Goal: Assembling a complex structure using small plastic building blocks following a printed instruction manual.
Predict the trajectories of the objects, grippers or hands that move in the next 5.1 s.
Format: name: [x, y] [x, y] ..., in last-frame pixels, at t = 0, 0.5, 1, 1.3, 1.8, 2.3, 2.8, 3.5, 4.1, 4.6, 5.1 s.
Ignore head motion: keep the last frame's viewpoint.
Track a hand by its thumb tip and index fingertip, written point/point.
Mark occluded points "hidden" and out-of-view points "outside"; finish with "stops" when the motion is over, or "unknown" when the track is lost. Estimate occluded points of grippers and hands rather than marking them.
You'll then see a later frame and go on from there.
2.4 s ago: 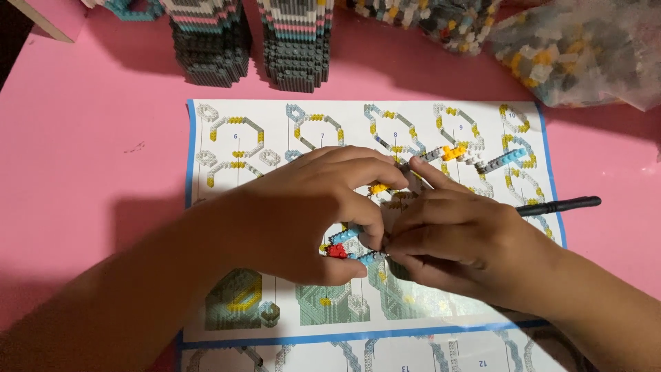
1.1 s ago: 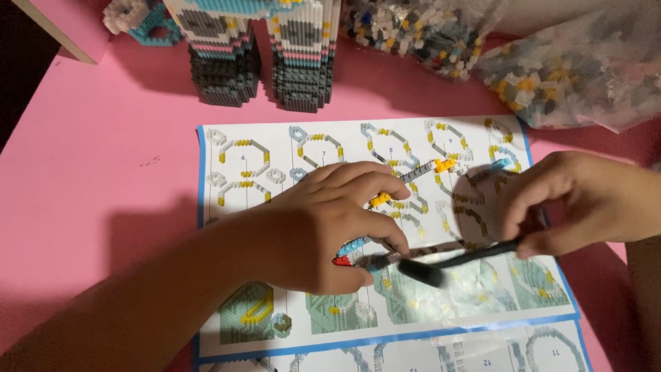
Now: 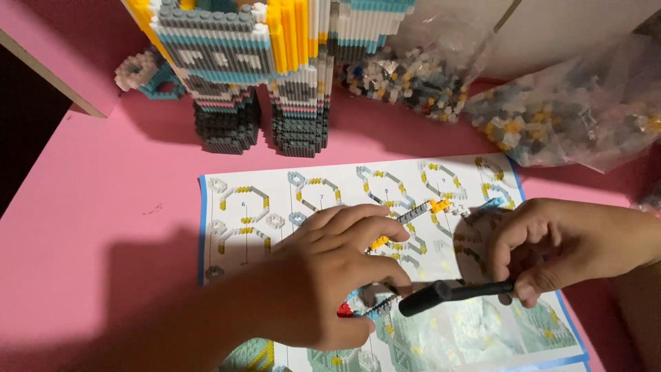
small black toy mallet: [467, 292] [460, 293] [462, 293] [457, 293] [451, 291] [476, 314] [448, 287] [491, 216] [494, 243] [507, 240] [507, 240]
partly built multicolour block ring: [378, 243] [377, 242] [378, 243] [377, 243] [379, 243] [380, 242] [382, 243] [391, 241] [394, 231] [396, 241] [395, 246]
left hand: [360, 326]/[398, 289] [361, 326]/[393, 290] [360, 325]/[397, 289] [361, 326]/[394, 288] [362, 325]/[395, 289] [357, 328]/[393, 298] [362, 324]/[397, 293] [354, 287]/[380, 292] [378, 329]/[377, 307] [387, 335]/[390, 322] [389, 339]/[381, 326]
right hand: [513, 298]/[505, 292] [501, 285]/[503, 291] [506, 286]/[508, 290] [502, 288]/[509, 295] [502, 289]/[507, 294] [519, 292]/[520, 294] [502, 284]/[507, 289] [514, 231]/[514, 227] [536, 240]/[530, 233] [458, 323]/[458, 299] [421, 343]/[414, 335]

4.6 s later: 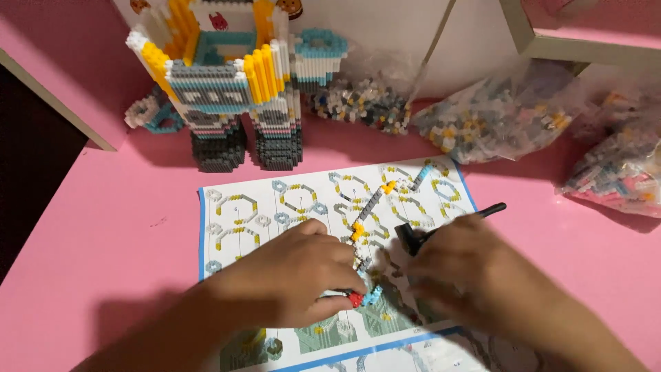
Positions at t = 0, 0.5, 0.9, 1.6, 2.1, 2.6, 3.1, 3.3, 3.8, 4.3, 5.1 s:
small black toy mallet: [446, 226] [446, 226] [446, 226] [446, 226] [436, 229] [443, 226] [492, 216] stops
left hand: [354, 306]/[359, 299] [357, 311]/[352, 304] [359, 309]/[358, 300] [356, 311]/[353, 300] [345, 313]/[345, 301] [353, 307]/[364, 270] [349, 302]/[361, 273] [347, 301]/[361, 273] [347, 299]/[356, 274] [340, 289]/[354, 272] [348, 286]/[349, 271]
right hand: [412, 292]/[408, 271] [380, 307]/[375, 303] [378, 297]/[383, 297] [376, 296]/[385, 291] [450, 250]/[441, 239] [462, 228]/[448, 218] [548, 155]/[533, 149] [509, 132]/[508, 149] [492, 138]/[499, 138] [538, 143]/[540, 138] [418, 277]/[396, 249]

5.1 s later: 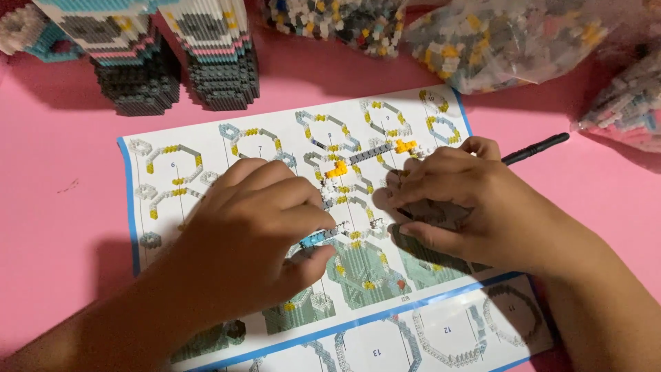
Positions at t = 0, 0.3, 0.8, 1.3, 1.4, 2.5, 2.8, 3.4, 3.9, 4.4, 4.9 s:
tiny white block: [377, 223] [377, 223] [379, 224] [379, 226] [380, 227] [351, 243] stops
left hand: [324, 252]/[324, 234] [323, 246]/[322, 241] [325, 246]/[320, 243] [320, 249]/[309, 256] [322, 251]/[322, 247] [323, 249]/[316, 257] stops
right hand: [407, 236]/[381, 204] [430, 223]/[417, 200] [391, 236]/[375, 203] [391, 228]/[394, 233] [391, 229]/[392, 232] [363, 260]/[360, 246] [358, 258]/[355, 244] [356, 255]/[352, 241] [356, 257]/[346, 238] [356, 256]/[344, 234] [356, 256]/[349, 232]

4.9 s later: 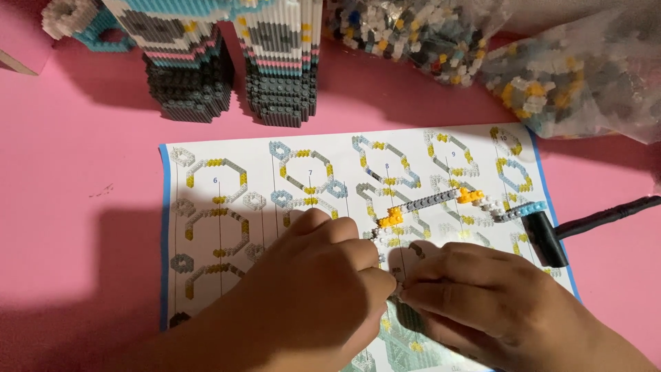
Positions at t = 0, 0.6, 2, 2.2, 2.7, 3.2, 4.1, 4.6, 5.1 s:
small black toy mallet: [594, 220] [594, 220] [594, 220] [594, 220] [594, 220] [586, 214] [487, 300] [500, 295] [483, 296]
left hand: [365, 294]/[356, 307] [370, 289]/[356, 306] [364, 301]/[359, 302] [361, 300]/[362, 300] [382, 330]/[359, 283] [393, 298]/[365, 285] [392, 296]/[363, 281] [392, 298]/[365, 279] [392, 306]/[368, 283]
right hand: [408, 316]/[404, 287] [411, 314]/[413, 303] [410, 322]/[405, 292] [409, 321]/[405, 294] [593, 242]/[588, 189] [610, 209]/[603, 195] [510, 271]/[496, 263] [514, 260]/[507, 265] [506, 261]/[501, 263]

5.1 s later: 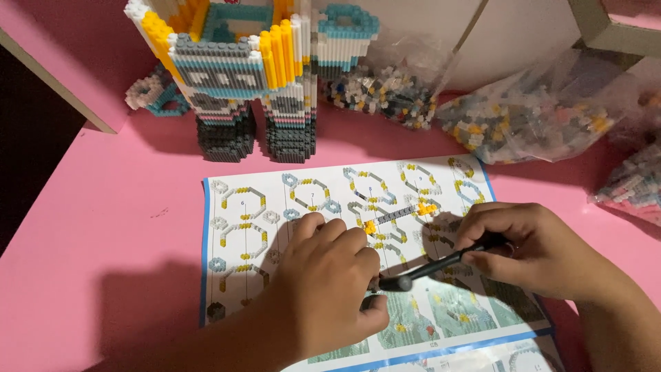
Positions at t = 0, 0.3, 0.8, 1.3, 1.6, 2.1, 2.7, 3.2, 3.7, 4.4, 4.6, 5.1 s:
small black toy mallet: [434, 267] [436, 264] [431, 270] [435, 266] [432, 270] [432, 265] [429, 265] [429, 270] [484, 240] [482, 235] [482, 236] [451, 259]
left hand: [378, 295]/[359, 279] [379, 292]/[358, 278] [377, 293]/[358, 281] [378, 290]/[356, 281] [377, 291]/[358, 281] [363, 306]/[353, 282] [362, 294]/[345, 288] [362, 291]/[340, 292] [367, 293]/[354, 282] [360, 264]/[356, 243] [364, 265]/[354, 255] [357, 310]/[346, 278]
right hand: [467, 257]/[463, 259] [466, 255]/[463, 257] [463, 261]/[458, 262] [468, 257]/[464, 256] [461, 262]/[461, 261] [464, 259]/[458, 258] [456, 261]/[459, 262] [458, 267]/[453, 264] [513, 230]/[507, 233] [513, 228]/[509, 226] [510, 226]/[507, 227] [481, 256]/[475, 252]

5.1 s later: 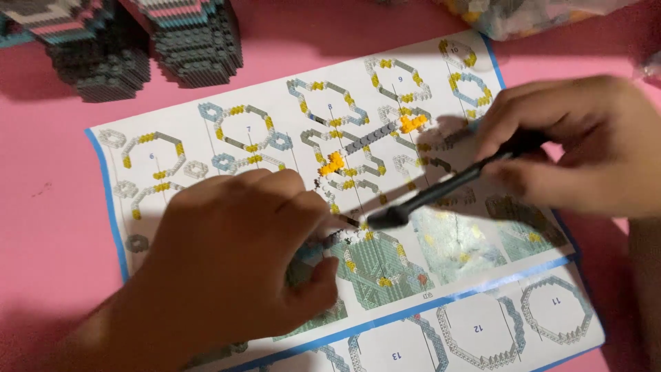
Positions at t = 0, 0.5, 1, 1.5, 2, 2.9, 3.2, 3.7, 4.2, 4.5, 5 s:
small black toy mallet: [442, 189] [409, 202] [403, 204] [457, 178] [529, 130] [534, 126] stops
partly built multicolour block ring: [332, 164] [332, 165] [332, 164] [327, 158] [310, 136] [305, 136] [303, 138] [305, 140] [313, 161] [319, 164] [319, 170]
tiny white block: [352, 235] [351, 233] [351, 231] [350, 229] [330, 202] [327, 204] [326, 204] [327, 209] [340, 233] [352, 234] [346, 242]
tiny yellow block: hidden hidden hidden hidden hidden hidden outside [376, 211] [375, 214] [365, 229] [348, 248]
left hand: [327, 266]/[308, 230] [310, 255]/[286, 252] [310, 254]/[289, 253] [296, 240]/[287, 248] [304, 220]/[289, 216] [306, 224]/[291, 211] [301, 222]/[287, 215] [316, 235]/[305, 211] [318, 247]/[301, 238] [330, 249]/[321, 242] [331, 252]/[316, 246]
right hand: [485, 174]/[477, 170] [447, 194]/[442, 180] [441, 201]/[431, 188] [489, 176]/[471, 156] [555, 128]/[538, 98] outside outside [382, 228]/[378, 209] [383, 230]/[365, 201] [370, 232]/[364, 229] [361, 263]/[351, 251]

